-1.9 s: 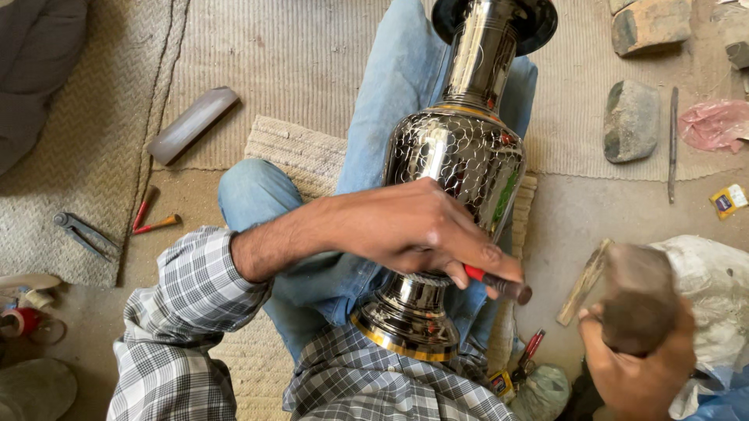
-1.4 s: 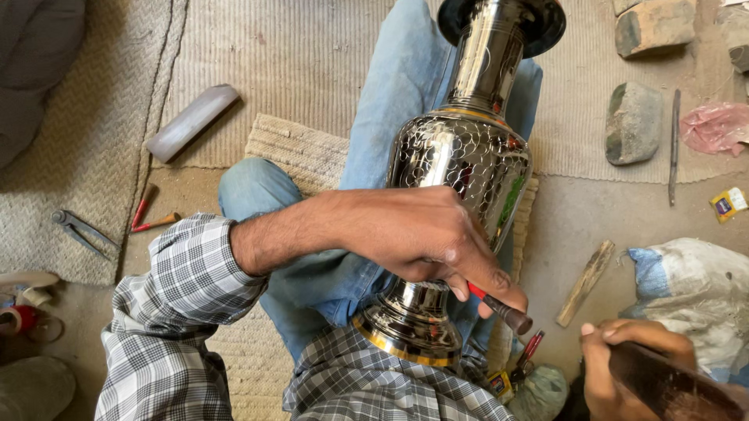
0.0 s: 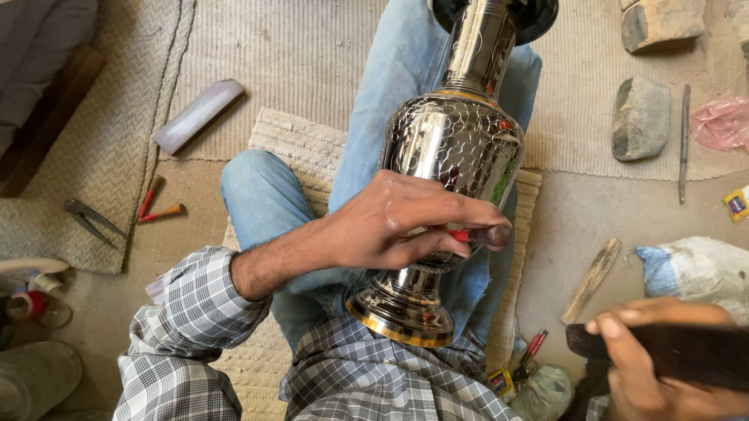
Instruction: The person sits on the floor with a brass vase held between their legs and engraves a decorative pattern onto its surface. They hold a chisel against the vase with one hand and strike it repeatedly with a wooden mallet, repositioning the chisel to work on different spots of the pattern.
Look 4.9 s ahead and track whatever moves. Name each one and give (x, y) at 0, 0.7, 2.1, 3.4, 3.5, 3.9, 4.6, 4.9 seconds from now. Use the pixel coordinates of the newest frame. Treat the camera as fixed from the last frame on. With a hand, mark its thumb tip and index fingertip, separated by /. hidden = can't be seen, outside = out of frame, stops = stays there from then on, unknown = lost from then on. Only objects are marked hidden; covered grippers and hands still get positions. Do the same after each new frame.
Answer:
red-banded engraving chisel: (463, 236) (485, 284) (492, 266) (438, 224) (449, 222) (456, 210) (479, 235) (487, 261)
dark wooden mallet: (667, 351) (570, 323) (673, 332) (547, 203) (566, 189) (630, 221) (569, 259) (669, 346)
left hand: (457, 244)/(496, 219) (471, 286)/(537, 300) (470, 274)/(537, 264) (445, 230)/(449, 206) (444, 233)/(459, 202) (458, 233)/(483, 183) (461, 244)/(519, 215) (470, 269)/(533, 254)
right hand: (605, 315)/(609, 321) (567, 329)/(607, 329) (580, 312)/(602, 312) (633, 246)/(617, 169) (638, 249)/(632, 170) (604, 272)/(645, 210) (596, 293)/(637, 262) (586, 314)/(616, 302)

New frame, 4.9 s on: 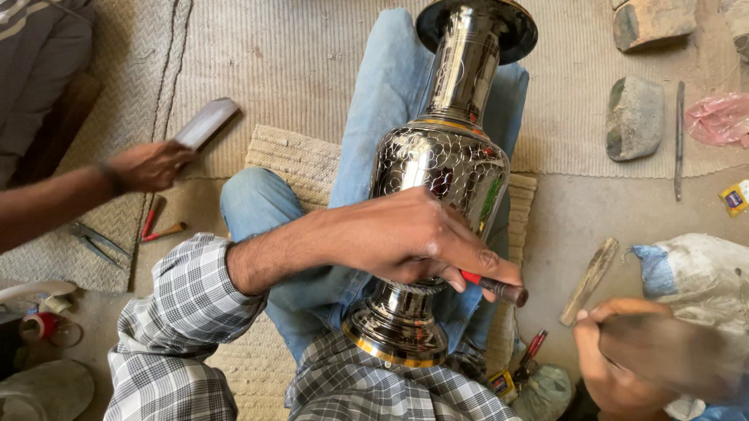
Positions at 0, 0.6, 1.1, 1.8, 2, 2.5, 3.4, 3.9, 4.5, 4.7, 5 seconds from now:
red-banded engraving chisel: (477, 280) (485, 279) (472, 253) (446, 230) (444, 235) (433, 216) (461, 224) (481, 242) (465, 239) (452, 236) (472, 220)
dark wooden mallet: (661, 351) (663, 374) (574, 275) (581, 218) (707, 181) (572, 183) (586, 200) (627, 227) (663, 183) (645, 197) (610, 239)
left hand: (463, 287)/(521, 273) (466, 290)/(538, 287) (447, 258)/(514, 231) (453, 248)/(468, 202) (452, 250)/(463, 202) (443, 229)/(434, 186) (460, 241)/(484, 186) (458, 251)/(515, 214) (454, 251)/(491, 206) (452, 249)/(475, 207) (471, 243)/(502, 192)
right hand: (581, 319)/(609, 308) (591, 333)/(618, 346) (592, 299)/(630, 270) (612, 273)/(634, 208) (627, 262)/(647, 229) (624, 231)/(633, 146) (610, 263)/(629, 177) (585, 279)/(624, 229) (599, 266)/(632, 201) (602, 262)/(635, 190) (595, 293)/(657, 234)

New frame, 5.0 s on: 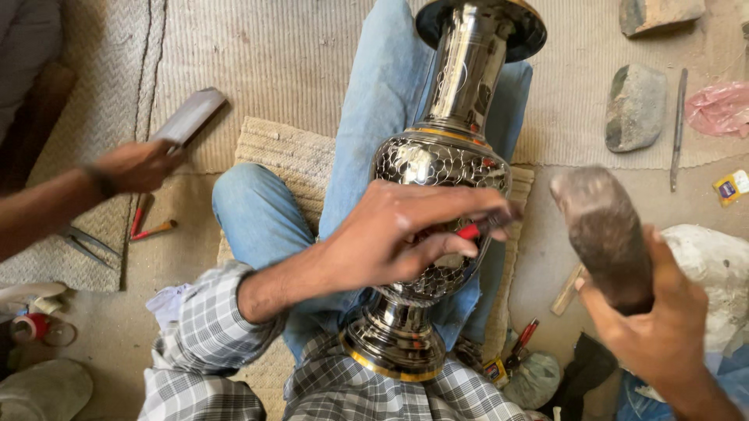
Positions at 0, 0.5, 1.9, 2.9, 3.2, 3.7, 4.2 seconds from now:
red-banded engraving chisel: (472, 232) (487, 286) (431, 235) (408, 230) (412, 230) (459, 233) (477, 256)
dark wooden mallet: (606, 240) (669, 367) (546, 199) (514, 175) (507, 167) (568, 213) (640, 260)
left hand: (469, 253)/(503, 205) (469, 296)/(543, 299) (433, 241)/(437, 203) (427, 233)/(398, 204) (429, 233)/(404, 205) (464, 253)/(489, 203) (468, 269)/(520, 244)
right hand: (589, 292)/(654, 238) (605, 329)/(635, 330) (625, 242)/(592, 163) (621, 198)/(546, 128) (615, 205)/(563, 110) (629, 258)/(631, 177) (625, 295)/(686, 253)

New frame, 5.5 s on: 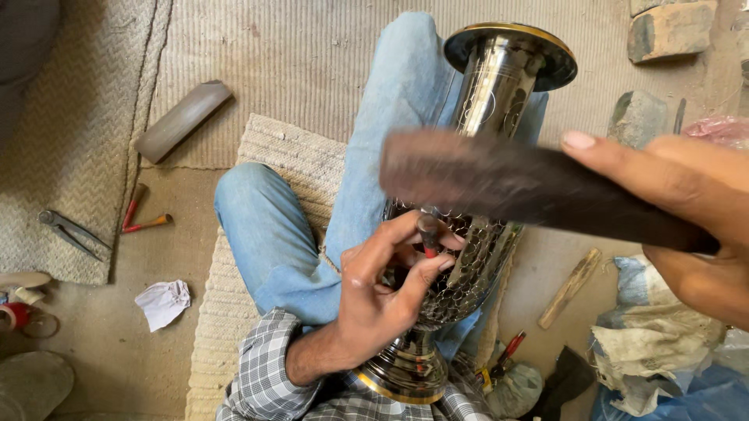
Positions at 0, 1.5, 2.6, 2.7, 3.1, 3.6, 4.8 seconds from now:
red-banded engraving chisel: (429, 248) (453, 247) (481, 286) (479, 280) (457, 254) (421, 243) (300, 235)
dark wooden mallet: (538, 189) (578, 218) (594, 315) (661, 305) (630, 238) (534, 179) (571, 259)
left hand: (439, 258)/(434, 224) (460, 266)/(473, 214) (447, 274)/(518, 278) (442, 271)/(515, 269) (449, 267)/(488, 222) (433, 250)/(430, 209) (312, 236)/(284, 211)
right hand: (644, 227)/(568, 162) (656, 271)/(638, 207) (630, 330)/(660, 294) (624, 323)/(648, 281) (631, 292)/(663, 219) (615, 224)/(565, 142) (552, 269)/(566, 237)

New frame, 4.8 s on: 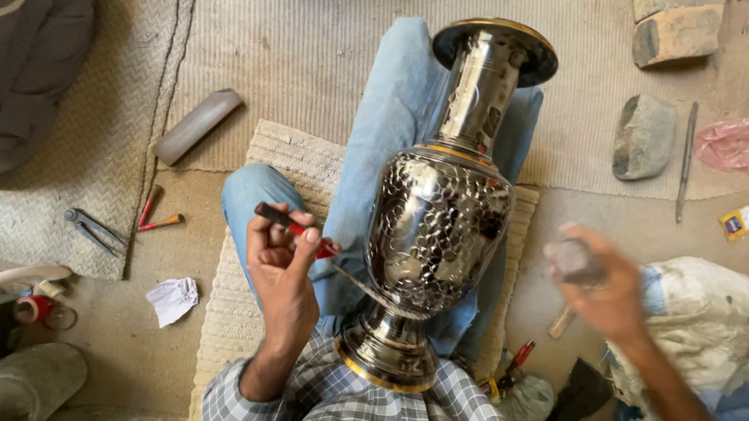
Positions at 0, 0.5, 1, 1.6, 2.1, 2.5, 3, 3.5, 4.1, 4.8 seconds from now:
red-banded engraving chisel: (300, 230) (304, 252) (294, 252) (311, 266) (321, 281) (323, 285) (342, 243) (441, 200) (427, 226) (447, 219)
dark wooden mallet: (576, 262) (473, 342) (502, 350) (502, 350) (502, 350) (502, 350) (477, 345) (514, 306) (605, 200) (549, 206)
left hand: (311, 231)/(285, 207) (316, 252)/(289, 230) (308, 258)/(285, 230) (324, 276)/(305, 244) (337, 296)/(318, 260) (339, 298)/(321, 267) (355, 257)/(349, 231) (445, 212)/(445, 169) (438, 226)/(421, 201) (436, 229)/(420, 216)
right hand: (558, 273)/(570, 238) (481, 357)/(474, 323) (420, 415)/(407, 400) outside/(409, 414) outside/(404, 415) outside/(396, 408) (492, 343)/(484, 306) (498, 319)/(506, 299) (547, 290)/(564, 250) (621, 253)/(629, 182)

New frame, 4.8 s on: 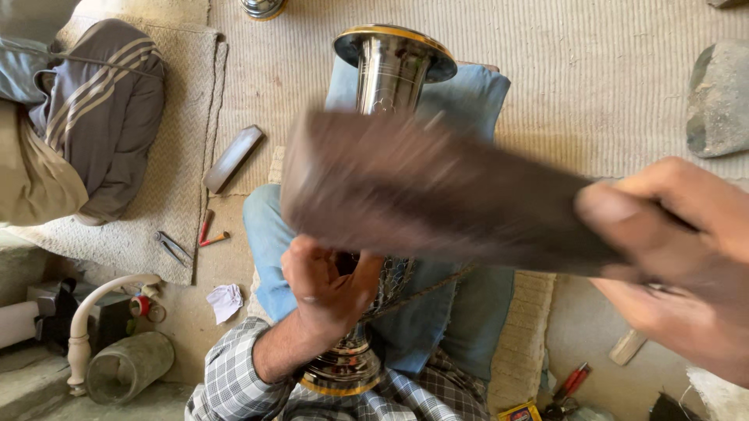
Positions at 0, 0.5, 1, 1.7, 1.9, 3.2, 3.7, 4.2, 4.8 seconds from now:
red-banded engraving chisel: (373, 225) (387, 219) (409, 215) (443, 227) (449, 236) (445, 380) (418, 210) (428, 215) (398, 215)
dark wooden mallet: (468, 205) (520, 169) (534, 192) (601, 207) (594, 233) (580, 315) (615, 250) (671, 264) (535, 210)
left hand: (379, 234)/(341, 223) (397, 221)/(382, 197) (412, 221)/(419, 183) (432, 232)/(476, 196) (433, 245)/(483, 214) (423, 393)/(442, 390) (417, 219)/(435, 172) (421, 221)/(459, 181) (406, 219)/(401, 184)
right hand: (592, 255)/(548, 170) (622, 226)/(571, 158) (600, 256)/(586, 161) (549, 278)/(565, 233) (532, 295)/(555, 257) (494, 303)/(551, 291) (533, 289)/(562, 282) (581, 267)/(627, 247) (599, 269)/(601, 185)

